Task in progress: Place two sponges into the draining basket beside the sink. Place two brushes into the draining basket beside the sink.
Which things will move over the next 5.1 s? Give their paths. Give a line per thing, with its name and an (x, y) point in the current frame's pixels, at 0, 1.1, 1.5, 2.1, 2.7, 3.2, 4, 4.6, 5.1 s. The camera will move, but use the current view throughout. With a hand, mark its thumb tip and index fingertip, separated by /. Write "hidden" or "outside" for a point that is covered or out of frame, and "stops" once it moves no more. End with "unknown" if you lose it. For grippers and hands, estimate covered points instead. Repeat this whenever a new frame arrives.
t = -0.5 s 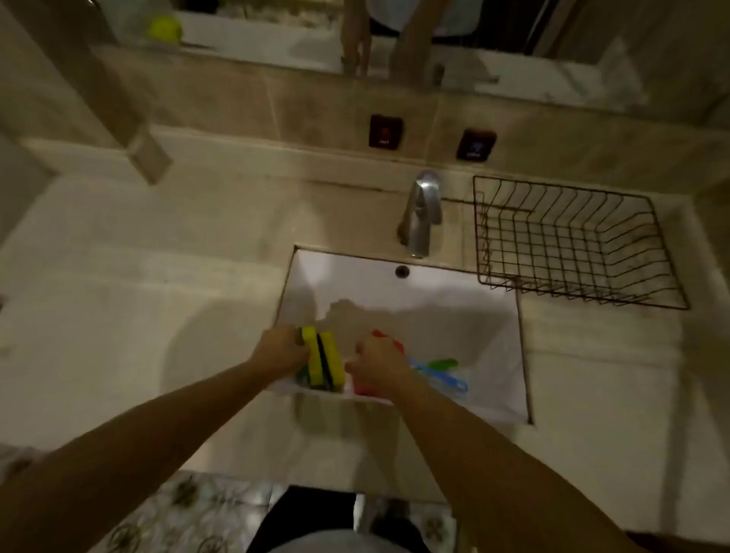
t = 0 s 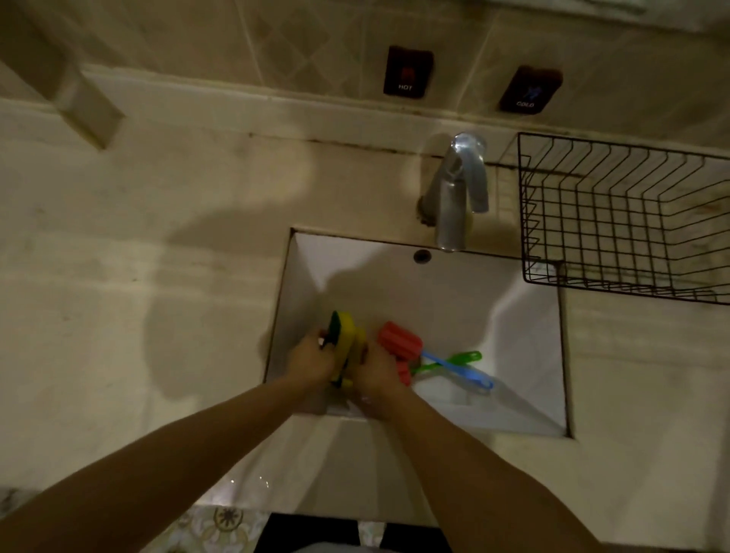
yellow and green sponge: (355, 350) (604, 240) (569, 200) (559, 194) (568, 208) stops
yellow and green sponge: (339, 343) (548, 256) (544, 262) (568, 250) (590, 183) (567, 187) stops
red sponge brush with blue handle: (435, 358) (435, 358) (435, 358) (435, 358) (435, 358) (435, 358) (435, 358) (428, 357) (455, 354)
left hand: (336, 339)/(334, 338) (542, 282)/(529, 251) (530, 277)/(526, 255) (547, 261)/(545, 249) (547, 257)/(540, 246) (544, 255)/(551, 245) (459, 348)/(455, 346) (432, 364)/(440, 356) (457, 363)/(452, 360)
right hand: (346, 362)/(343, 359) (624, 254)/(626, 220) (589, 204)/(596, 200) (597, 177)/(597, 190) (600, 186)/(602, 181) (582, 191)/(579, 185) (522, 317)/(514, 323) (444, 368)/(439, 359) (460, 374)/(454, 371)

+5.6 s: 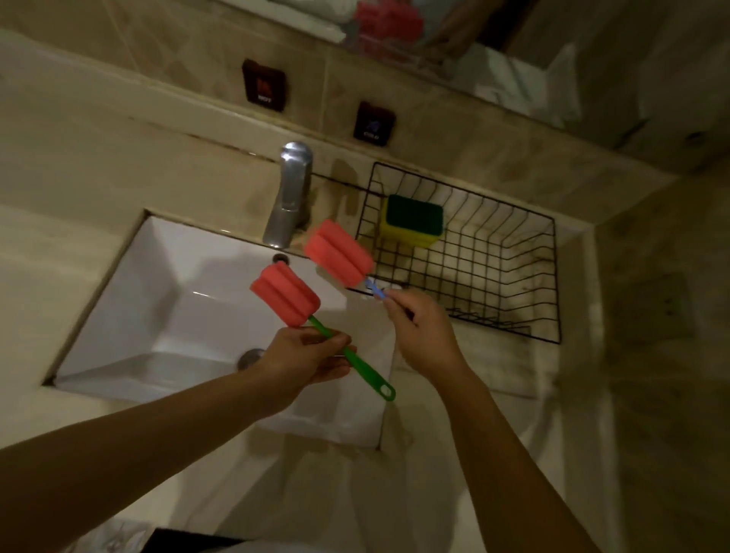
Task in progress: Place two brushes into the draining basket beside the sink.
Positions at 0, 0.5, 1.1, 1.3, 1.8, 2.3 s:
red sponge brush with blue handle: (372, 285) (439, 269) (432, 266) stops
red sponge brush with green handle: (324, 331) (349, 326) (356, 321) (374, 308) (459, 246) (426, 288)
left hand: (344, 339)/(349, 344) (368, 335)/(371, 340) (372, 329)/(378, 335) (391, 316)/(399, 321) (382, 316)/(379, 318) (366, 291)/(365, 298)
right hand: (386, 299)/(377, 296) (454, 273)/(441, 272) (443, 248)/(438, 246) (390, 297)/(383, 298) (442, 253)/(435, 248) (427, 285)/(416, 286)

